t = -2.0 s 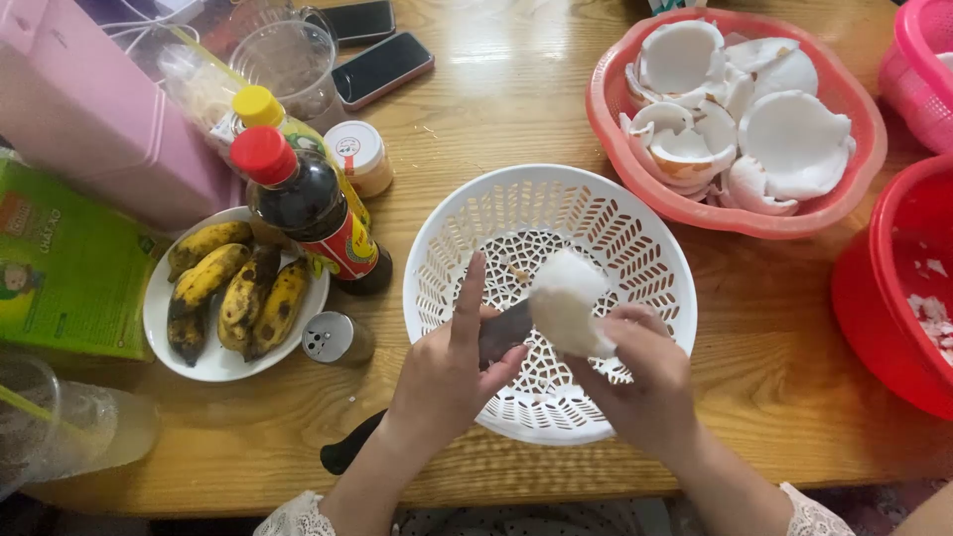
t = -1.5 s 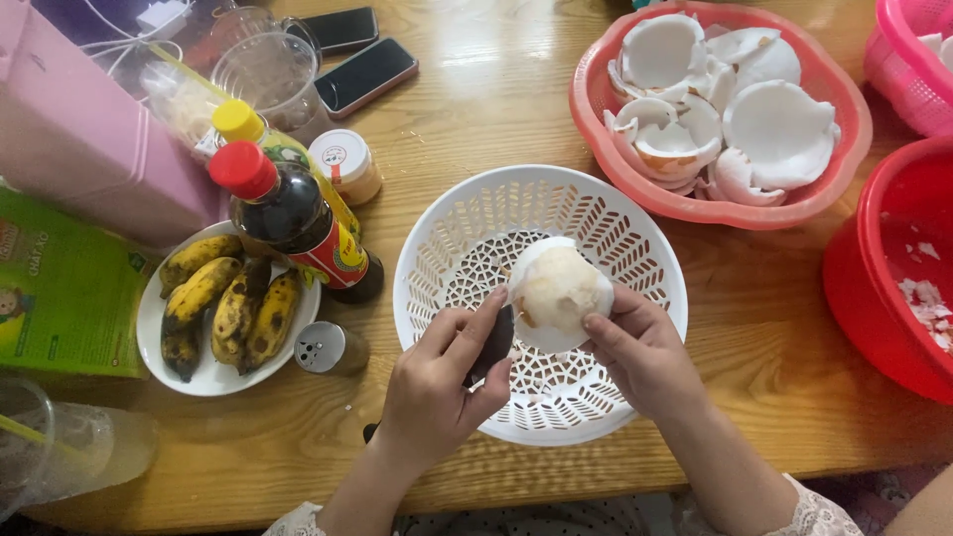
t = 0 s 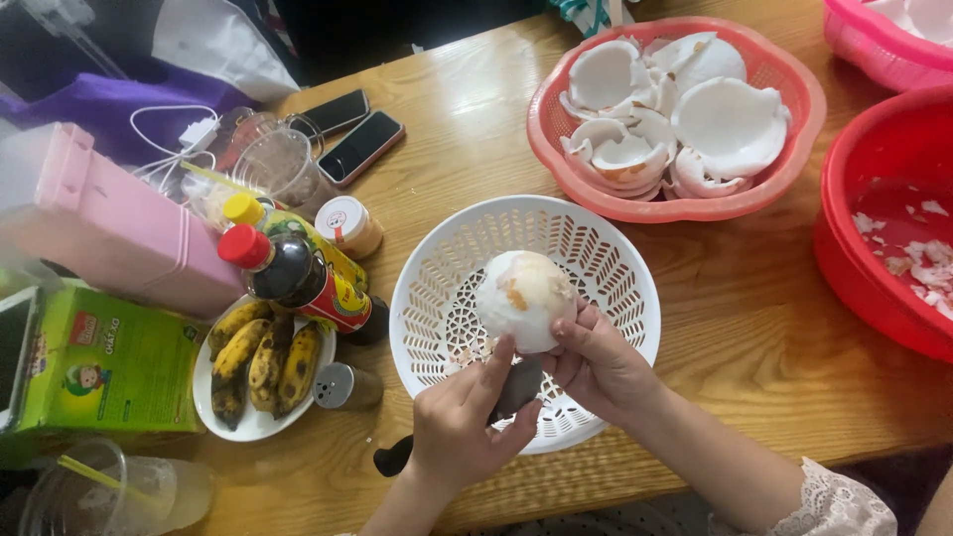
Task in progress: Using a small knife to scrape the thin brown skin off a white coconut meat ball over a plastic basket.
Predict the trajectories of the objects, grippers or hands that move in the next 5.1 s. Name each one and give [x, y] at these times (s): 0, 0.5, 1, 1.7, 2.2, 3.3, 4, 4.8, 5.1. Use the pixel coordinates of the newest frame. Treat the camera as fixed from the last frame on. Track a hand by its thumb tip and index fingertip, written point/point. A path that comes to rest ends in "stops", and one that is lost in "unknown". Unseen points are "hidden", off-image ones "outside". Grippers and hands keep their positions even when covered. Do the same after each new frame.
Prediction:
white coconut meat piece: [526, 301] [520, 310] [519, 314] [536, 315] [534, 324] stops
small black-handled knife: [512, 390] [487, 375] [479, 387] [480, 388] [486, 391] [479, 389] [482, 380] [487, 389] [475, 385]
left hand: [532, 396]/[507, 339] [506, 377]/[490, 332] [498, 398]/[477, 334] [495, 400]/[483, 336] [504, 403]/[490, 338] [496, 401]/[479, 332] [499, 383]/[489, 336] [499, 399]/[492, 338] [493, 393]/[484, 340]
right hand: [556, 323]/[533, 284] [558, 323]/[531, 285] [560, 324]/[529, 293] [558, 352]/[551, 304] [544, 378]/[548, 314] [548, 367]/[548, 327] [545, 363]/[547, 326] [545, 370]/[545, 332] [543, 370]/[545, 337]

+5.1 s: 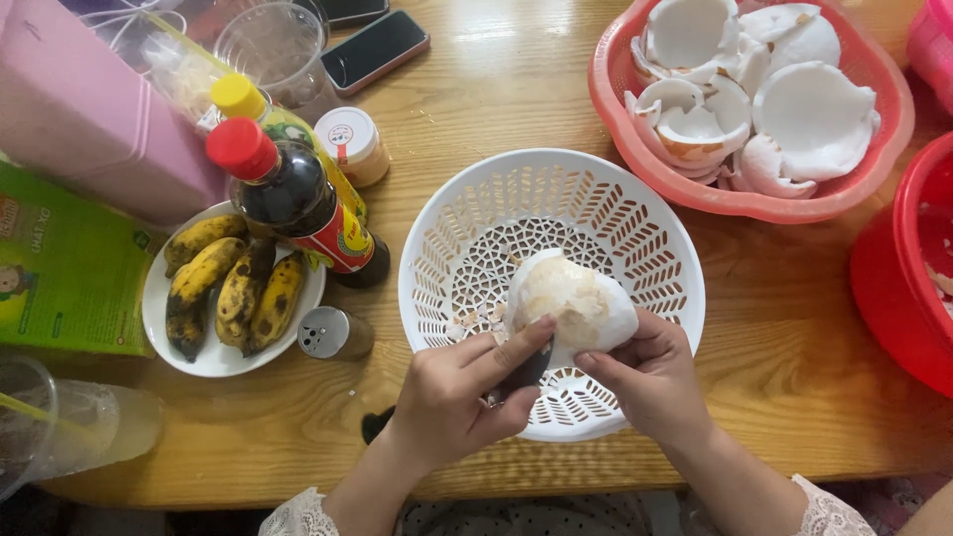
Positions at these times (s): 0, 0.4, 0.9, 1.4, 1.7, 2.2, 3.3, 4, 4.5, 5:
small black-handled knife: [521, 374] [519, 385] [527, 378] [494, 378] [516, 384] [522, 388] [521, 393] [508, 397] [519, 386] [493, 377]
left hand: [536, 384]/[543, 326] [532, 402]/[532, 321] [539, 388]/[537, 321] [506, 394]/[519, 316] [528, 400]/[528, 314] [541, 402]/[541, 329] [532, 405]/[543, 335] [519, 413]/[540, 339] [534, 398]/[539, 328] [510, 392]/[527, 322]
right hand: [580, 360]/[585, 323] [593, 362]/[595, 314] [596, 359]/[599, 316] [598, 358]/[589, 310] [605, 354]/[594, 312] [604, 358]/[600, 306] [617, 361]/[605, 303] [611, 364]/[601, 308] [605, 360]/[605, 308] [593, 360]/[587, 308]

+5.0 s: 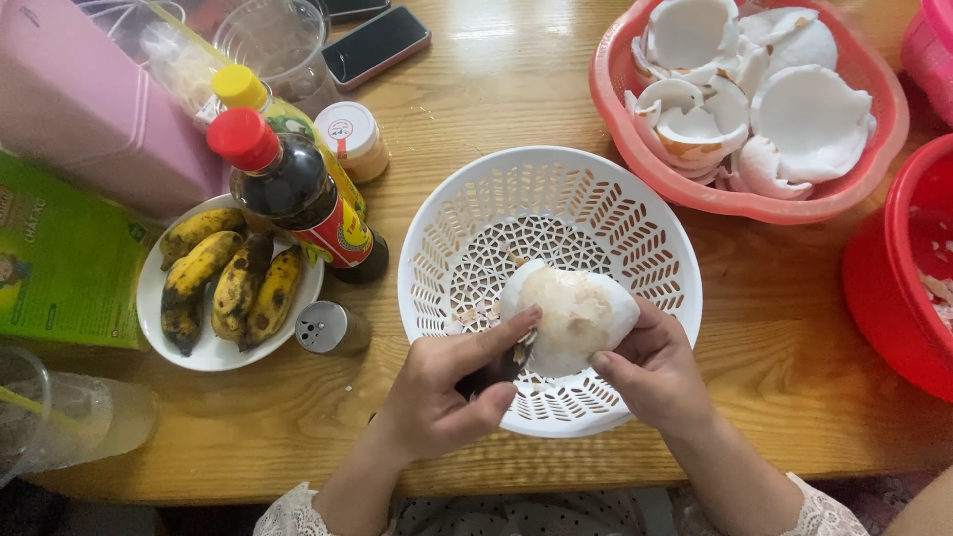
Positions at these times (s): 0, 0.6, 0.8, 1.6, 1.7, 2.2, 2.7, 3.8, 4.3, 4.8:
small black-handled knife: [494, 372] [520, 377] [519, 370] [529, 376] [530, 374] [522, 369] [530, 370] [514, 377] [530, 372] [505, 373]
left hand: [512, 387]/[530, 318] [531, 391]/[542, 320] [526, 374]/[546, 322] [540, 388]/[542, 311] [542, 387]/[543, 314] [536, 367]/[547, 316] [538, 383]/[546, 310] [523, 392]/[537, 317] [540, 384]/[546, 316] [524, 390]/[538, 319]
right hand: [593, 357]/[587, 305] [590, 359]/[591, 311] [588, 357]/[586, 308] [588, 347]/[562, 333] [588, 350]/[563, 331] [582, 356]/[563, 324] [584, 356]/[567, 324] [579, 361]/[560, 339] [582, 362]/[565, 335] [582, 362]/[563, 349]

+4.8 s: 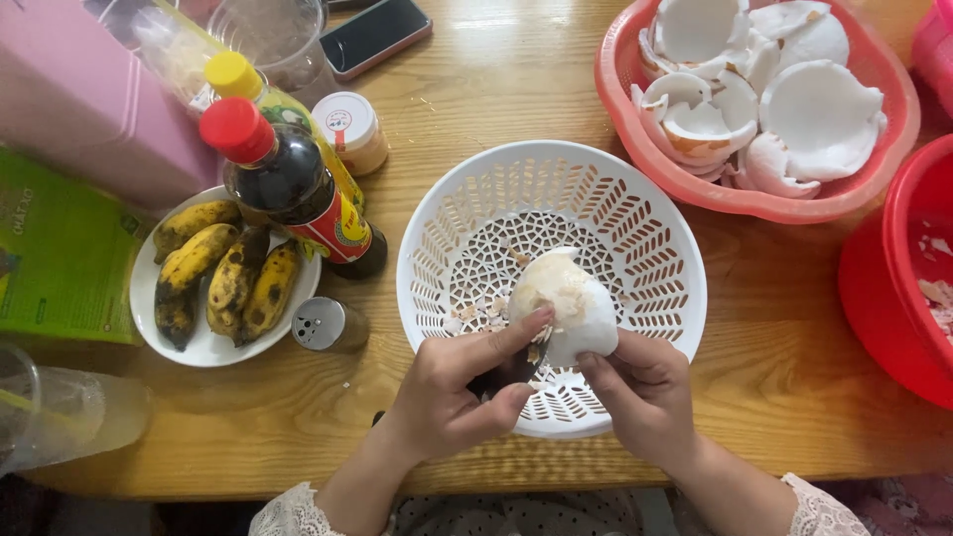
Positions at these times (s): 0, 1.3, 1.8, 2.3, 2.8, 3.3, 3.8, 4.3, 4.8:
white coconut meat piece: [566, 305] [574, 300] [572, 304] [567, 306] [554, 318] [550, 308] [550, 310] [545, 311] [551, 301]
small black-handled knife: [506, 372] [528, 376] [511, 367] [518, 381] [519, 371] [524, 381] [514, 376] [509, 376] [532, 374]
left hand: [525, 389]/[541, 318] [543, 392]/[543, 309] [527, 378]/[537, 313] [526, 397]/[537, 312] [531, 368]/[546, 319] [540, 395]/[539, 313] [525, 374]/[538, 317] [525, 381]/[544, 316] [552, 384]/[551, 309]
right hand: [585, 361]/[565, 348] [594, 360]/[579, 329] [592, 360]/[576, 338] [586, 367]/[573, 352] [572, 366]/[557, 332] [573, 370]/[569, 333] [566, 377]/[564, 349] [576, 358]/[567, 317] [576, 360]/[573, 325]

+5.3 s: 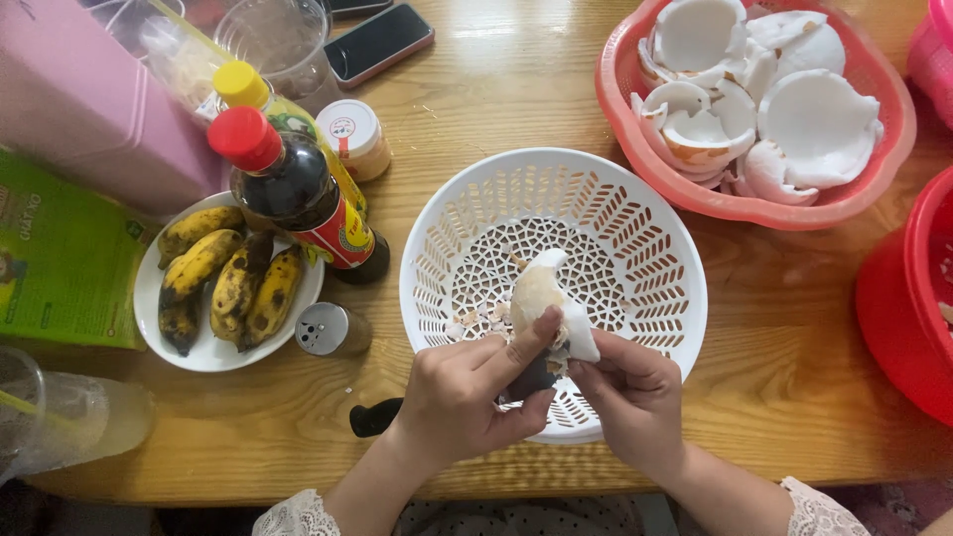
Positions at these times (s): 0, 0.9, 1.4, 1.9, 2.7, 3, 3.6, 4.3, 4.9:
left hand: [547, 380]/[551, 316] [542, 391]/[545, 315] [532, 381]/[551, 321] [550, 402]/[548, 315] [546, 377]/[556, 317] [529, 381]/[545, 315] [545, 385]/[552, 313] [546, 398]/[541, 311] [545, 375]/[551, 321]
right hand: [573, 370]/[571, 335] [570, 370]/[565, 348] [576, 361]/[570, 326] [588, 361]/[588, 311] [592, 359]/[595, 308] [588, 361]/[589, 311] [587, 362]/[593, 313] [584, 365]/[589, 319] [584, 371]/[588, 325]

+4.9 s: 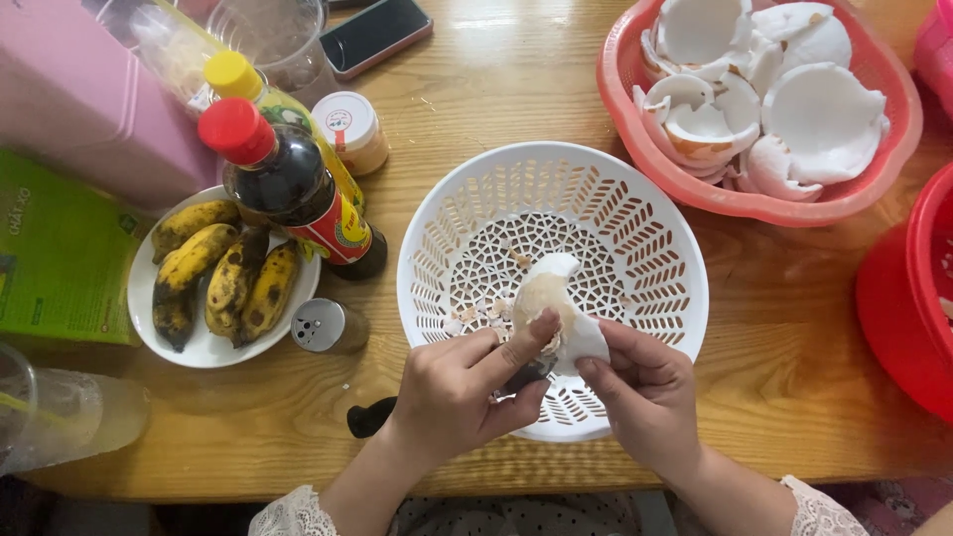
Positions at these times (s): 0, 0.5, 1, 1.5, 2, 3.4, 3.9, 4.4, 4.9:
small black-handled knife: [526, 374] [521, 382] [522, 383] [516, 388] [517, 382] [520, 377] [516, 380] [519, 384] [504, 385]
left hand: [544, 375]/[551, 320] [540, 395]/[533, 310] [544, 389]/[545, 318] [534, 407]/[538, 309] [538, 382]/[544, 322] [544, 373]/[549, 320] [537, 393]/[527, 303] [547, 387]/[543, 318] [524, 398]/[538, 312]
right hand: [584, 370]/[588, 324] [583, 371]/[590, 324] [575, 379]/[574, 335] [575, 375]/[580, 333] [570, 384]/[574, 340] [573, 373]/[567, 316] [575, 364]/[578, 327] [572, 371]/[574, 341] [573, 367]/[572, 335]

